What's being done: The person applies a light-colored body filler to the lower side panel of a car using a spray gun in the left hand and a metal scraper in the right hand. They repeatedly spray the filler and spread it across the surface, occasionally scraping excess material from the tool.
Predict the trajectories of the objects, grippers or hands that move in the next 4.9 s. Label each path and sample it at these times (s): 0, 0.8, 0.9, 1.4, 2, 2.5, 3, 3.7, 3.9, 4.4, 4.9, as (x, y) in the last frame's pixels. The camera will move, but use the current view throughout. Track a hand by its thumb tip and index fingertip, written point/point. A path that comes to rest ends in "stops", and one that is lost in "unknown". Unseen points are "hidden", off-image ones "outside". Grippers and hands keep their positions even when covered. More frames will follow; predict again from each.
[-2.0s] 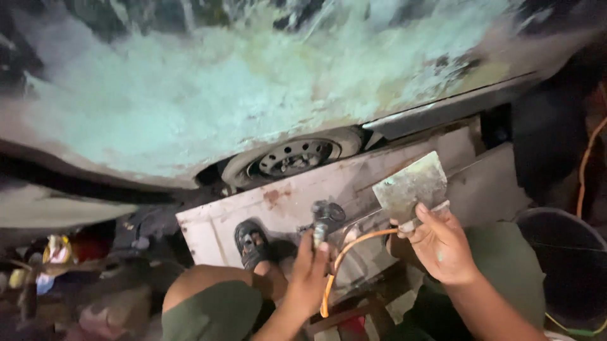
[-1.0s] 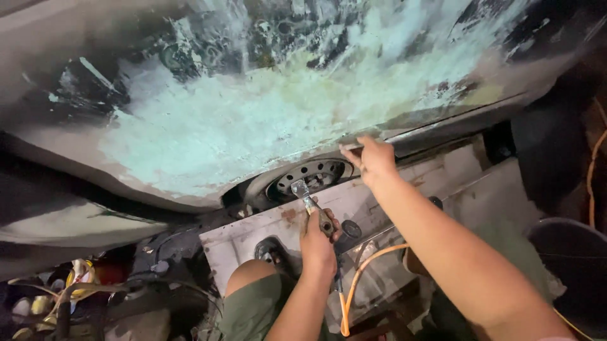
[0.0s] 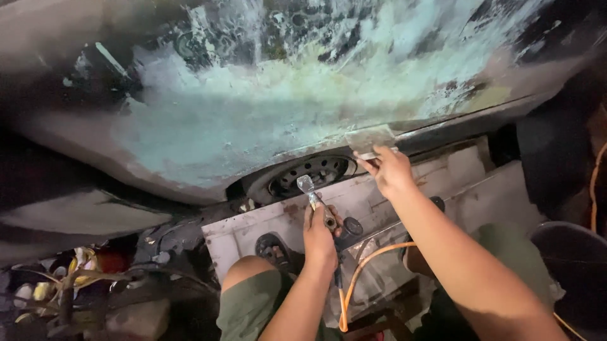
wide metal scraper: (372, 141) (409, 141) (415, 155) (398, 182) (380, 125) (389, 173) (380, 196) (390, 188) (395, 189) (386, 204) (402, 201)
small narrow putty knife: (314, 199) (341, 184) (351, 171) (356, 138) (332, 214) (339, 203) (321, 201) (335, 203) (316, 202) (348, 216) (344, 215)
left hand: (318, 206)/(323, 201) (345, 186)/(352, 188) (353, 171)/(360, 174) (358, 138)/(367, 142) (331, 221)/(340, 218) (338, 214)/(340, 207) (319, 211)/(334, 209) (327, 210)/(324, 199) (319, 215)/(312, 197) (345, 225)/(355, 242) (348, 228)/(340, 208)
right hand: (371, 144)/(378, 145) (415, 150)/(418, 151) (419, 164)/(418, 168) (404, 185)/(399, 191) (380, 121)/(388, 130) (397, 182)/(408, 197) (395, 207)/(379, 192) (409, 201)/(415, 213) (411, 202)/(416, 208) (394, 234)/(388, 203) (411, 207)/(405, 204)

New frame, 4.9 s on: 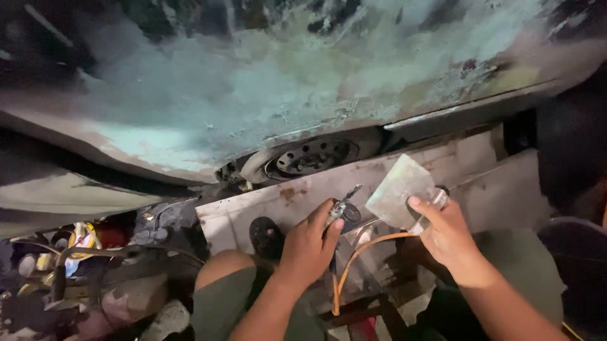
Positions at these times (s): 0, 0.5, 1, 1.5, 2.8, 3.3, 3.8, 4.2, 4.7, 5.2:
wide metal scraper: (403, 194) (391, 190) (407, 191) (377, 210) (400, 184) (378, 211) (392, 185) (389, 191) (412, 181) (400, 198)
small narrow putty knife: (338, 208) (344, 215) (345, 218) (344, 218) (355, 232) (341, 215) (332, 214) (338, 215) (340, 211) (333, 212)
left hand: (340, 224)/(334, 200) (349, 231)/(341, 206) (343, 225)/(353, 226) (341, 226)/(340, 237) (357, 247)/(348, 232) (337, 220)/(347, 226) (331, 223)/(340, 229) (339, 230)/(334, 206) (335, 224)/(335, 206) (325, 220)/(323, 197)
right hand: (412, 201)/(407, 197) (401, 196)/(398, 201) (417, 204)/(415, 197) (389, 230)/(384, 207) (412, 196)/(416, 204) (397, 213)/(381, 208) (403, 196)/(396, 184) (400, 197)/(425, 215) (423, 196)/(422, 185) (408, 204)/(413, 198)

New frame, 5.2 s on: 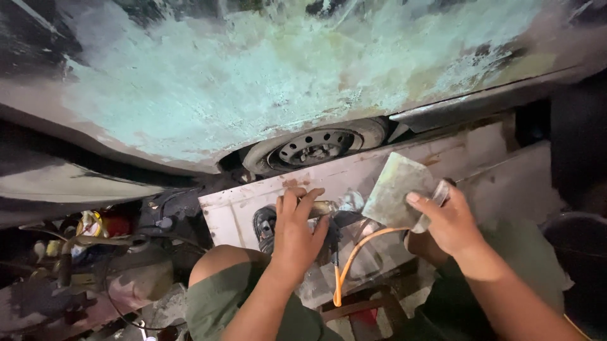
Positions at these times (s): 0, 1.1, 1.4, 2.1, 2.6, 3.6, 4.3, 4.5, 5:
wide metal scraper: (401, 192) (371, 200) (369, 200) (402, 180) (369, 201) (371, 198) (378, 194) (374, 198) (373, 200)
left hand: (323, 214)/(321, 190) (345, 225)/(334, 204) (348, 227)/(335, 206) (358, 220)/(348, 226) (348, 224)/(347, 216) (356, 229)/(349, 233) (355, 223)/(351, 224) (349, 223)/(347, 223) (349, 227)/(342, 227)
right hand: (410, 199)/(415, 192) (383, 205)/(385, 208) (379, 208)/(383, 214) (415, 187)/(407, 191) (379, 205)/(365, 205) (380, 202)/(401, 226) (386, 206)/(404, 234) (385, 202)/(383, 215) (382, 204)/(380, 208)

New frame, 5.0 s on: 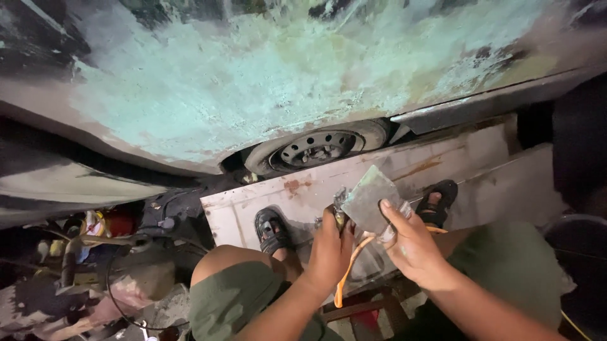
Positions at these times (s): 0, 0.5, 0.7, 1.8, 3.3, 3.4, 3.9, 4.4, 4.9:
wide metal scraper: (374, 201) (372, 200) (374, 196) (398, 187) (393, 187) (381, 193) (384, 193) (395, 187) (385, 196)
left hand: (351, 227)/(343, 227) (355, 228)/(347, 234) (358, 230)/(348, 234) (362, 228)/(358, 234) (358, 226)/(328, 207) (355, 223)/(329, 206) (352, 222)/(338, 208) (343, 216)/(334, 215) (339, 223)/(334, 202)
right hand: (383, 204)/(381, 209) (382, 203)/(382, 209) (385, 201)/(388, 209) (410, 192)/(395, 194) (398, 187)/(396, 194) (392, 192)/(390, 199) (393, 196)/(388, 194) (406, 193)/(400, 191) (401, 211)/(398, 210)

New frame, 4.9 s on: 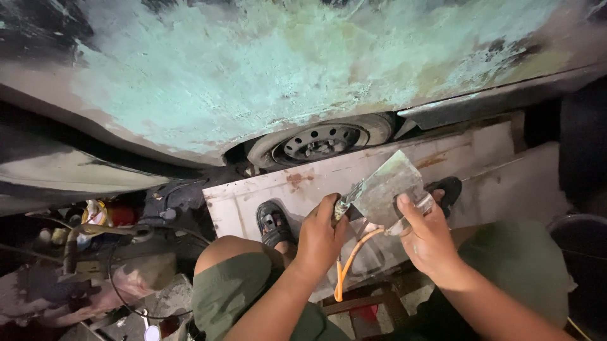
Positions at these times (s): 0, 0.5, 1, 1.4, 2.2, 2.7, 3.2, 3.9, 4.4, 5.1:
wide metal scraper: (390, 191) (386, 195) (390, 191) (403, 185) (396, 188) (394, 190) (441, 158) (374, 132) (391, 92) (404, 74)
small narrow putty knife: (343, 204) (340, 197) (344, 202) (335, 187) (344, 197) (347, 199) (312, 181) (301, 172) (305, 166) (326, 164)
left hand: (343, 218)/(339, 197) (331, 222)/(329, 190) (337, 212)/(339, 192) (341, 201)/(326, 185) (351, 211)/(333, 197) (344, 221)/(334, 197) (322, 197)/(327, 187) (313, 178)/(308, 171) (315, 173)/(316, 169) (332, 169)/(336, 167)
right hand: (406, 207)/(403, 206) (397, 197)/(391, 194) (401, 192)/(397, 192) (423, 200)/(418, 201) (409, 196)/(405, 197) (404, 195)/(397, 193) (450, 164)/(444, 171) (378, 137)/(385, 144) (396, 76)/(404, 90) (410, 83)/(417, 75)

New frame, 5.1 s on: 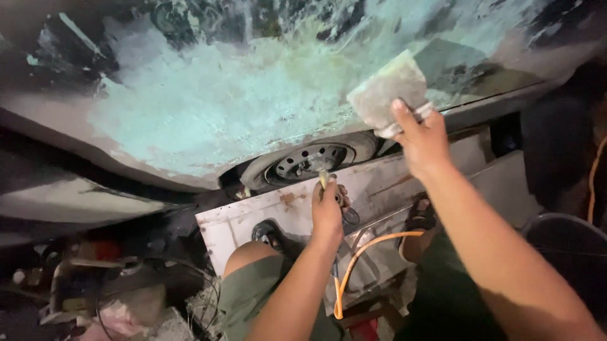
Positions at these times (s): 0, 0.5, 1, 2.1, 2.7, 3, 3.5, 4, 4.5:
wide metal scraper: (389, 95) (380, 117) (405, 130) (396, 137) (400, 139) (401, 140) (405, 140) (407, 142) (415, 143)
small narrow putty knife: (324, 178) (339, 160) (342, 146) (343, 139) (345, 136) (347, 134) (352, 127) (354, 122) (353, 101)
left hand: (331, 182)/(333, 180) (341, 166)/(343, 165) (347, 155)/(338, 152) (342, 141)/(351, 155) (343, 139)/(353, 151) (346, 137)/(357, 150) (350, 131)/(361, 144) (349, 124)/(358, 138) (351, 106)/(361, 124)
right hand: (395, 103)/(399, 96) (388, 124)/(404, 105) (410, 137)/(426, 127) (404, 140)/(415, 130) (408, 143)/(415, 134) (410, 144)/(418, 134) (412, 144)/(418, 134) (414, 147)/(421, 138) (419, 150)/(429, 141)

